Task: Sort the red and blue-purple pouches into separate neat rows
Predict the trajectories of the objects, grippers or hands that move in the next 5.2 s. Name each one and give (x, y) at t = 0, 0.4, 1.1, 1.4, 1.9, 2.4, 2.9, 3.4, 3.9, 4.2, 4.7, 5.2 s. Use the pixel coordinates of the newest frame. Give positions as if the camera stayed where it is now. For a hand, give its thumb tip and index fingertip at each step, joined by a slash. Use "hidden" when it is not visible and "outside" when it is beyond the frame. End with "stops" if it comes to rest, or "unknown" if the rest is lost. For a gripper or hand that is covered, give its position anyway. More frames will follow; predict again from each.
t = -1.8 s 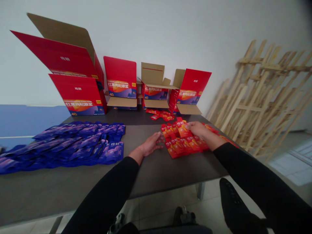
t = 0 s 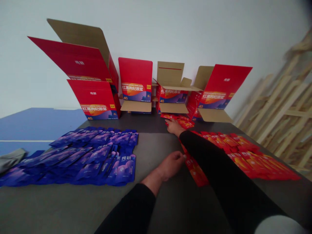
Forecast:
red pouch: (169, 122) (170, 121) (161, 143) (166, 147) (166, 146) (168, 147) (174, 150) (179, 154) stops
red pouch: hidden hidden hidden (181, 122) (182, 121) (190, 123) (189, 134) (186, 149) (226, 156) (222, 156) (219, 155) (218, 157)
left hand: (188, 155)/(182, 161) (187, 156)/(184, 160) (164, 141)/(169, 141) (166, 142)/(168, 141) (167, 142)/(169, 142) (170, 142)/(172, 142) (179, 145)/(179, 145) (181, 148)/(184, 147) stops
right hand: (168, 128)/(166, 121) (170, 129)/(166, 127) (174, 155)/(166, 156) (178, 128)/(178, 125) (179, 128)/(180, 122) (188, 123)/(186, 121) (181, 151)/(176, 140) (184, 159)/(188, 141) (225, 162)/(228, 150) (221, 160)/(225, 148) (219, 160)/(223, 149) (218, 159)/(223, 153)

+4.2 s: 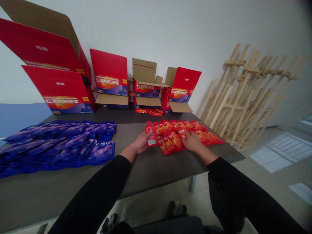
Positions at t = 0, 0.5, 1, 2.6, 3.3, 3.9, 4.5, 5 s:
red pouch: (151, 135) (151, 135) (151, 135) (199, 129) (189, 135) (189, 137) hidden hidden
left hand: (153, 131)/(155, 131) (153, 131)/(155, 131) (153, 131)/(155, 131) (153, 130)/(159, 131) (154, 131)/(158, 131) (150, 129)/(147, 133) (152, 130)/(148, 138) (150, 132)/(150, 135)
right hand: (182, 138)/(185, 131) (181, 138)/(185, 131) (180, 138)/(184, 135) (192, 131)/(194, 132) (185, 135)/(191, 135) (185, 132)/(189, 135) (159, 119)/(157, 113) (153, 116)/(151, 111)

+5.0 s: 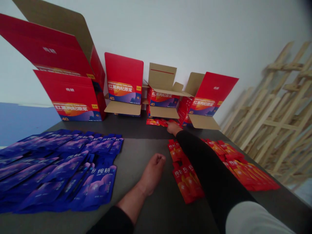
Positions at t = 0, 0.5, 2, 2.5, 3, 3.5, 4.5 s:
red pouch: hidden (173, 124) hidden (175, 156) (184, 156) (229, 149) (235, 160)
red pouch: hidden hidden (168, 158) (166, 151) (162, 148) stops
left hand: (166, 157)/(165, 161) (165, 157)/(164, 160) (173, 163)/(168, 155) (170, 156)/(164, 152) (165, 152)/(160, 150) stops
right hand: (168, 129)/(166, 122) (175, 130)/(174, 128) unknown

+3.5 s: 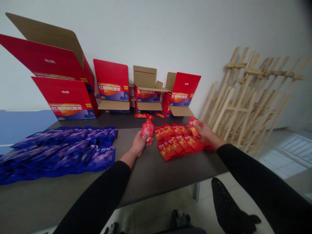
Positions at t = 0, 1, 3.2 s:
red pouch: (195, 127) (200, 134) hidden
red pouch: (147, 132) (148, 132) (184, 128)
left hand: (150, 132)/(147, 133) (150, 134)/(148, 133) (155, 137)/(155, 137)
right hand: (193, 124)/(195, 125) (199, 132)/(199, 134) (179, 124)/(184, 126)

